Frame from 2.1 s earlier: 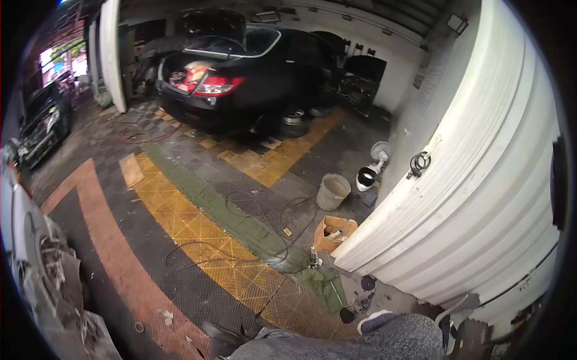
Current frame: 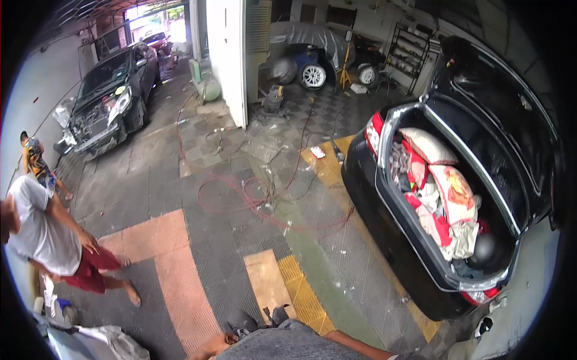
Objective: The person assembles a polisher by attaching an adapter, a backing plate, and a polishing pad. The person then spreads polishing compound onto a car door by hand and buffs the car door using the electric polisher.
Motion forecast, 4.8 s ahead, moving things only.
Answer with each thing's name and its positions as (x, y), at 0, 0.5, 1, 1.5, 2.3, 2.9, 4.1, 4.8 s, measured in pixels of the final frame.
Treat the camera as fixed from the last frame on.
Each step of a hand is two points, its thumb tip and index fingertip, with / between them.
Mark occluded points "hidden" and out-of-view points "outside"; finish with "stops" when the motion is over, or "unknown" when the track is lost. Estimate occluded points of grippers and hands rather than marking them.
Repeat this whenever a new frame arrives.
left hand: (241, 345)/(238, 343) (213, 204)/(211, 198) (219, 154)/(220, 152) (245, 114)/(246, 115) (289, 80)/(292, 81) (319, 76)/(319, 79) (373, 103)/(373, 106) (359, 110)/(359, 112)
right hand: (321, 344)/(319, 340) (249, 227)/(255, 229) (236, 155)/(244, 157) (258, 128)/(255, 128) (294, 92)/(293, 93) (332, 87)/(331, 90) (359, 106)/(357, 108) (342, 123)/(340, 124)

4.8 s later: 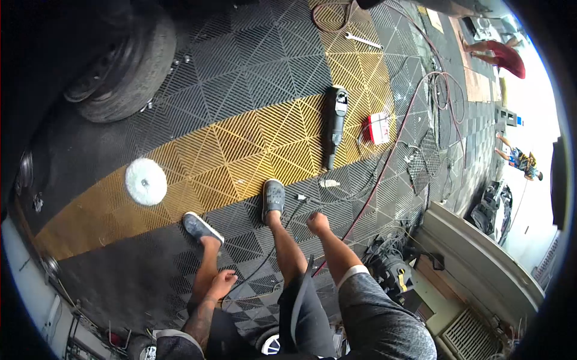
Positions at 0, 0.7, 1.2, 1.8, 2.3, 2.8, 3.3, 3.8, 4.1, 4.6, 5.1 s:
dark grey electric polisher: (335, 121) (335, 121) (335, 121) (319, 213) hidden hidden hidden hidden hidden hidden hidden
silver hex spindle adapter: (301, 197) (292, 189) (251, 231) (237, 286) outside hidden hidden hidden hidden hidden hidden
left hand: (237, 276)/(233, 272) (290, 193)/(286, 183) (255, 234)/(254, 229) (244, 287)/(239, 279) unknown
right hand: (306, 219)/(309, 218) (290, 187)/(293, 187) (326, 132)/(349, 125) (318, 227)/(316, 219) unknown

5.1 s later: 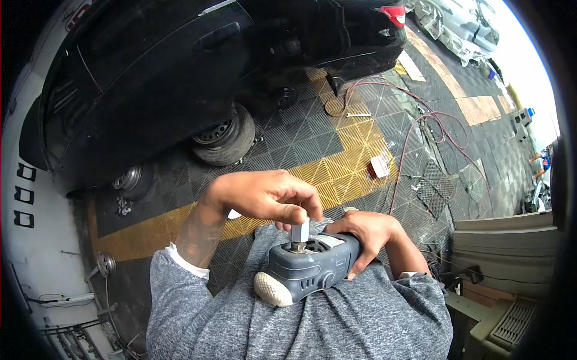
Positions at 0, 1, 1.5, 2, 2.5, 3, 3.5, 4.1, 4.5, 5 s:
dark grey electric polisher: (311, 264) (317, 264) (315, 261) (311, 257) (318, 245) (318, 242) (330, 243) (300, 239) (228, 242) (192, 249)
silver hex spindle adapter: (299, 230) (307, 229) (306, 227) (313, 222) (307, 209) (307, 212) (310, 215) (253, 213) (177, 213) (163, 220)
left hand: (305, 230)/(314, 222) (303, 242)/(309, 226) (298, 230)/(315, 225) (322, 201)/(316, 218) (286, 201)/(321, 191) (301, 196)/(336, 185) (302, 199)/(332, 196) (242, 211)/(269, 206) (166, 213)/(190, 208) (162, 212)/(166, 214)
right hand: (353, 279)/(327, 247) (359, 271)/(333, 240) (359, 269)/(333, 241) (355, 258)/(319, 237) (355, 258)/(319, 236) (351, 258)/(320, 233) (361, 260)/(327, 238) (327, 258)/(301, 236) (250, 263)/(225, 235) (203, 274)/(192, 240)

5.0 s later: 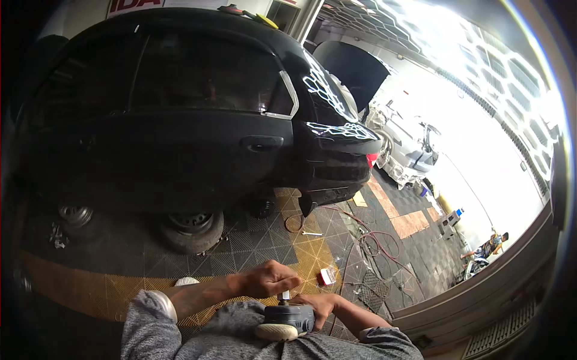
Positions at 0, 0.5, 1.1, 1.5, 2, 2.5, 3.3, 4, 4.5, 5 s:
dark grey electric polisher: (288, 320) (283, 322) (285, 325) (273, 326) (275, 326) (275, 327) (275, 327) (273, 323) (280, 302) (318, 255)
silver hex spindle adapter: (284, 294) (267, 295) (272, 295) (264, 295) (267, 294) (269, 297) (273, 295) (268, 291) (289, 272) (331, 220)
left hand: (297, 286)/(282, 290) (257, 288)/(280, 290) (264, 289)/(286, 282) (269, 292)/(273, 290) (257, 287)/(281, 282) (266, 288)/(287, 282) (266, 286)/(283, 285) (258, 290)/(278, 291) (296, 272)/(292, 272) (331, 218)/(338, 222)
right hand: (315, 333)/(279, 315) (311, 334)/(278, 318) (309, 338)/(279, 317) (299, 340)/(270, 321) (301, 339)/(274, 318) (302, 341)/(275, 322) (301, 340)/(274, 322) (302, 335)/(268, 312) (306, 317)/(278, 296) (341, 266)/(317, 248)

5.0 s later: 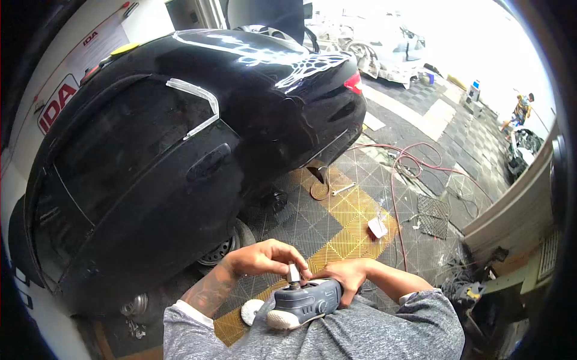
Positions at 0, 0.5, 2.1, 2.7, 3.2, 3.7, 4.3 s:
dark grey electric polisher: (308, 301) (327, 238) (383, 251) hidden hidden (329, 218) (332, 204)
silver hex spindle adapter: (293, 273) (315, 164) (391, 228) (205, 65) hidden hidden hidden
red and black backing plate: (92, 73) (92, 73) (92, 73) (92, 73) (92, 78) (93, 80) (45, 157)
left hand: (290, 273)/(309, 266) (320, 156)/(309, 161) (391, 228)/(389, 232) (212, 72)/(208, 66) unknown
right hand: (344, 308)/(308, 287) (357, 247)/(328, 235) (385, 258)/(384, 261) (348, 183)/(343, 186) unknown

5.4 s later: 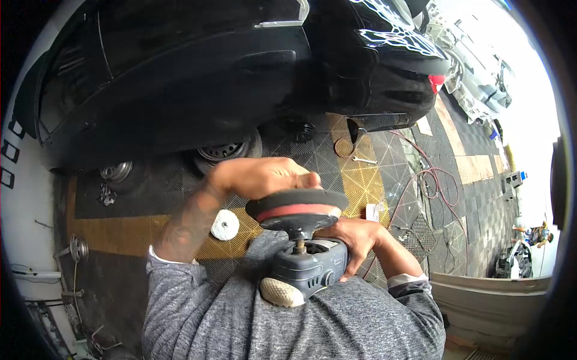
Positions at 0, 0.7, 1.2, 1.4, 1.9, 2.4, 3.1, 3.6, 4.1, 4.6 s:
dark grey electric polisher: (309, 268) (230, 288) (208, 285) (202, 278) (189, 260) (210, 244) (295, 185) (300, 175) (301, 182) (302, 177)
red and black backing plate: (297, 210) (91, 279) (178, 240) (170, 232) (140, 228) (117, 217) (287, 63) (299, 65) (298, 61) (328, 66)
left hand: (318, 181)/(314, 205) (142, 238)/(196, 238) (209, 227)/(207, 197) (176, 224)/(176, 201) (191, 253)/(194, 239) (133, 206)/(162, 184) (273, 123)/(291, 105) (297, 104)/(291, 109) (289, 104)/(295, 108) (292, 114)/(297, 106)
right hand: (344, 280)/(312, 252) (258, 312)/(234, 276) (232, 312)/(210, 273) (226, 303)/(207, 267) (214, 286)/(198, 259) (236, 270)/(215, 238) (323, 208)/(297, 175) (328, 196)/(302, 164) (329, 199)/(302, 168) (331, 198)/(315, 169)

